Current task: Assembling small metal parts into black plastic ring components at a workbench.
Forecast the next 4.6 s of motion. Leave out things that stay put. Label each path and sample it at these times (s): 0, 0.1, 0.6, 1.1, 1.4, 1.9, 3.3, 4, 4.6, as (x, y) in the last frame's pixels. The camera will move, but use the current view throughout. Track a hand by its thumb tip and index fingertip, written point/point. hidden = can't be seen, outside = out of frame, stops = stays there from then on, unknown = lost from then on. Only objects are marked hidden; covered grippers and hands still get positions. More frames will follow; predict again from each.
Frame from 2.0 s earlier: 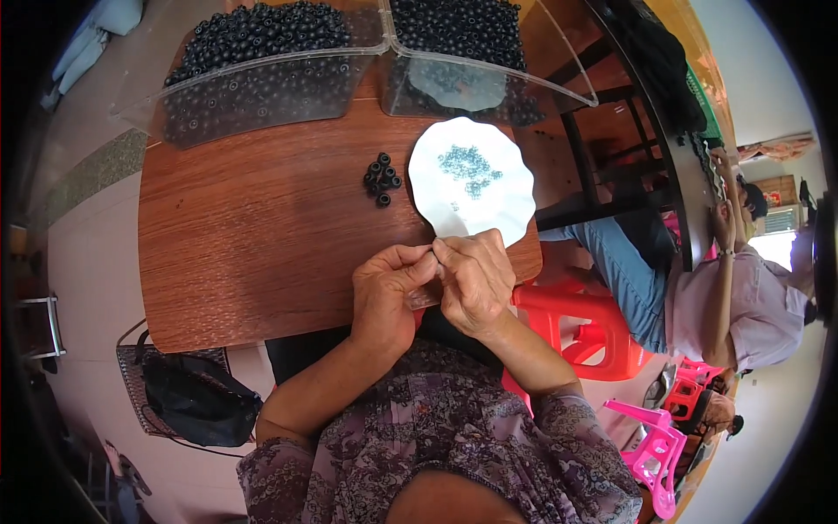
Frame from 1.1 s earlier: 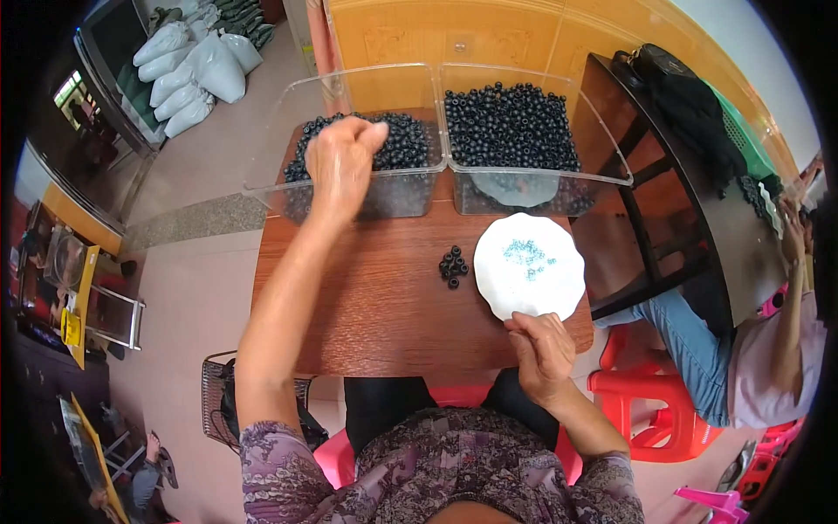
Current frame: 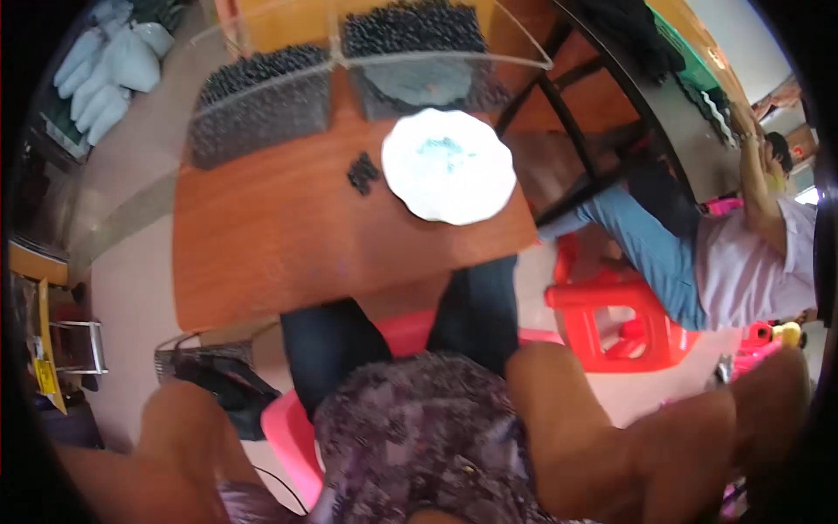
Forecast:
black plastic ring bead: (365, 190) (365, 190) (365, 190) (365, 190) (365, 190) hidden (406, 211) (412, 255) (410, 253)
left hand: (162, 430)/(129, 375) (156, 434)/(123, 384) (150, 482)/(132, 464) (159, 509)/(147, 502) (270, 210)/(260, 183) (356, 202)/(364, 185) (395, 191)/(411, 194) (407, 250)/(415, 251) (412, 255)/(417, 247)
right hand: (761, 379)/(715, 413) (749, 397)/(698, 424) (755, 424)/(715, 422) (657, 246)/(617, 295) (481, 210)/(479, 218) (463, 224)/(469, 224) (412, 209)/(405, 184) (452, 37)/(443, 35) (449, 86)/(442, 84)

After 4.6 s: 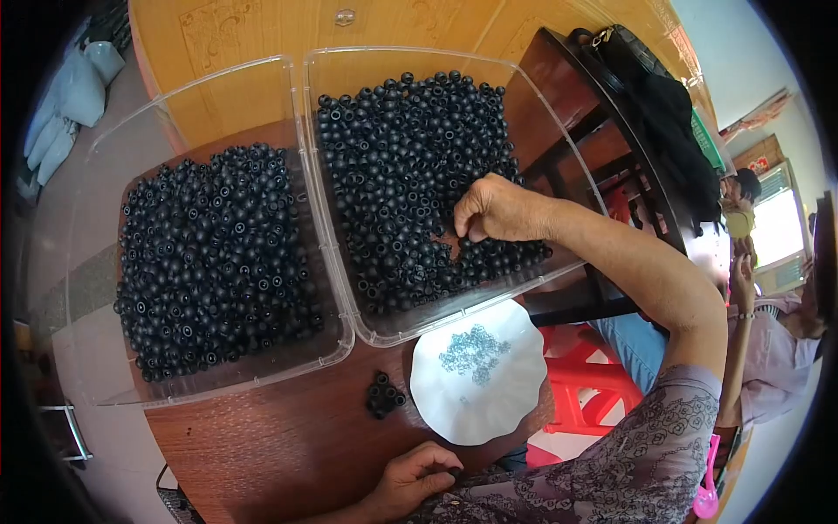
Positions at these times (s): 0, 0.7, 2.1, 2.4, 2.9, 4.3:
black plastic ring bead: (454, 474) (459, 472) (450, 453) (452, 454) (445, 438) (442, 447)
left hand: (457, 475)/(459, 466) (459, 478)/(459, 468) (452, 465)/(451, 452) (455, 467)/(453, 452) (444, 445)/(446, 434) (440, 451)/(444, 442)
right hand: (473, 236)/(465, 234) (497, 376)/(494, 367) (470, 462)/(470, 455) (468, 469)/(468, 464) (460, 453)/(462, 447) (529, 325)/(529, 319)

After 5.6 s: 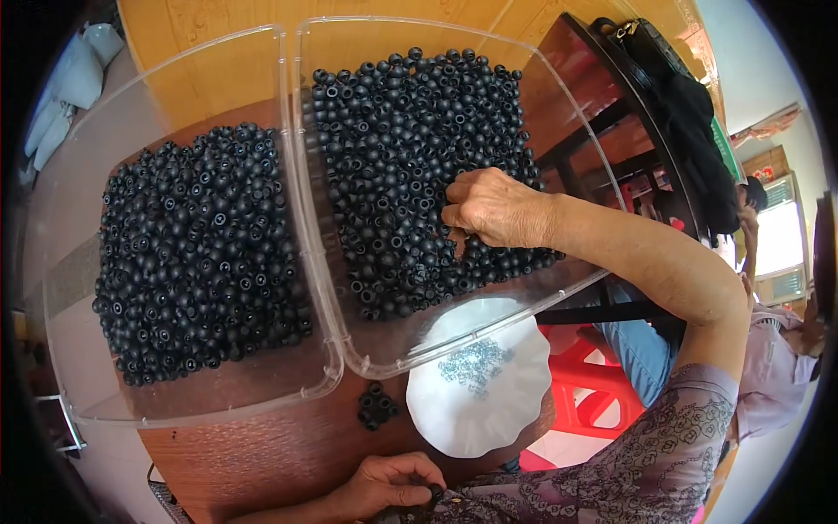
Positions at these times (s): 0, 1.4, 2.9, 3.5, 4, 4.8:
black plastic ring bead: (435, 493) (443, 475) (454, 494) (444, 499) hidden hidden
left hand: (436, 492)/(441, 484) (439, 480)/(443, 466) (447, 498)/(453, 486) (435, 501)/(444, 492) (430, 495)/(437, 483) (175, 336)/(146, 312)
right hand: (466, 235)/(463, 222) (487, 449)/(482, 443) (465, 496)/(466, 491) (451, 496)/(457, 501) (442, 491)/(447, 496) (474, 461)/(476, 467)

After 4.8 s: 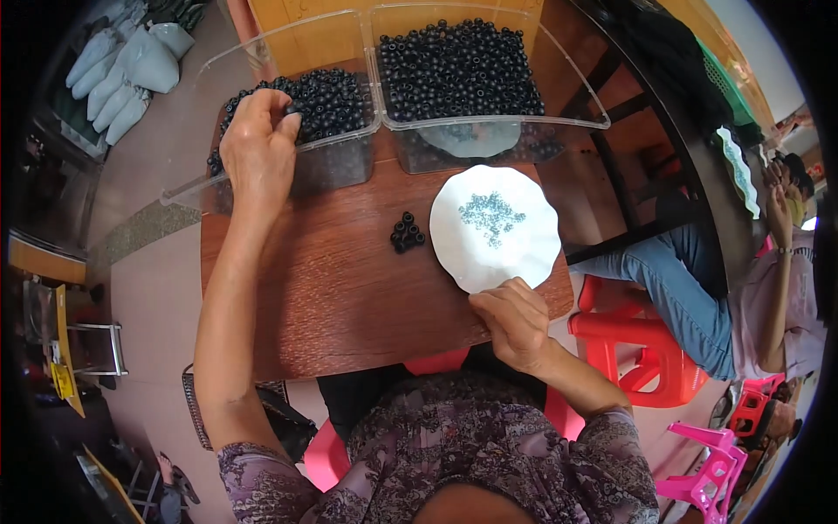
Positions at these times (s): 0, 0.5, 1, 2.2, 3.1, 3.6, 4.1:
black plastic ring bead: hidden hidden hidden (441, 270) (447, 286) (446, 297) (434, 292)
left hand: (292, 119)/(284, 102) (408, 209)/(395, 207) (402, 215)/(395, 207) (441, 281)/(442, 255) (447, 291)/(447, 276) (446, 305)/(443, 292) (433, 297)/(434, 287)
right hand: (484, 305)/(482, 296) (489, 304)/(483, 292) (489, 288)/(486, 279) (455, 277)/(450, 261) (461, 296)/(455, 280) (460, 303)/(458, 292) (471, 297)/(471, 285)

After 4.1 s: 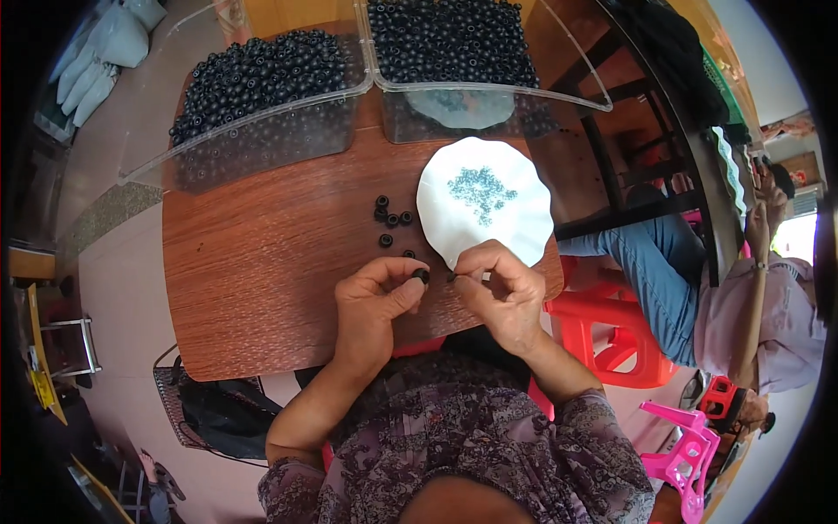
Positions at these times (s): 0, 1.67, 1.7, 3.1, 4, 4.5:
black plastic ring bead: (420, 276) (441, 287) (441, 287) (409, 268) (432, 287) (431, 289)
small black insert: (452, 276) hidden hidden (407, 304) (449, 285) (444, 290)
left hand: (420, 283)/(420, 271) (434, 292)/(440, 280) (435, 293)/(440, 280) (395, 268)/(418, 263) (427, 293)/(431, 276) (428, 297)/(433, 281)
right hand: (461, 282)/(462, 270) (454, 295)/(455, 284) (454, 296)/(456, 284) (425, 308)/(414, 289) (449, 296)/(450, 278) (447, 300)/(448, 282)

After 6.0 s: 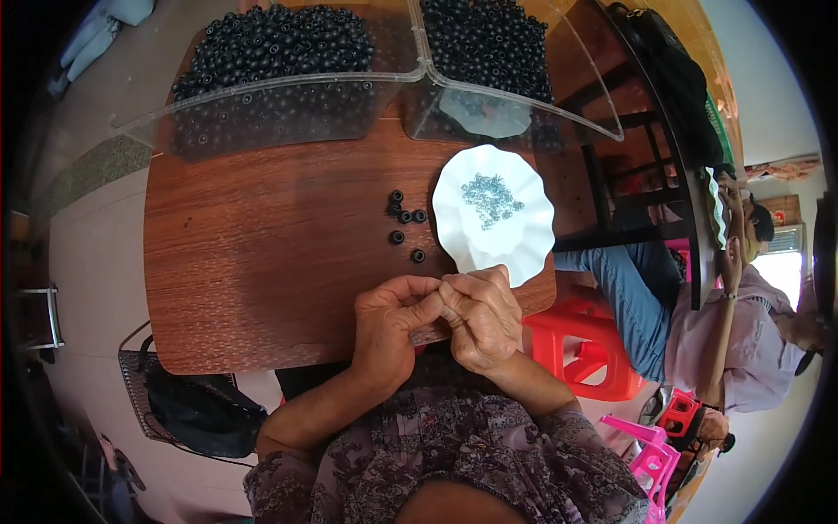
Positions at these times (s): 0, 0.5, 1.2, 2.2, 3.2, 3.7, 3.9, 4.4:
black plastic ring bead: (418, 255) (418, 255) (418, 255) (418, 255) hidden hidden hidden (424, 273)
left hand: (435, 295)/(442, 288) (432, 285)/(438, 275) (431, 287)/(437, 281) (440, 293)/(446, 284) (419, 280)/(427, 262) (402, 265)/(410, 250) (405, 273)/(412, 253) (413, 262)/(427, 265)
right hand: (439, 298)/(450, 292) (439, 299)/(456, 270) (439, 297)/(452, 279) (445, 298)/(453, 283) (474, 289)/(482, 276) (469, 290)/(476, 282) (463, 294)/(469, 284) (451, 295)/(459, 274)

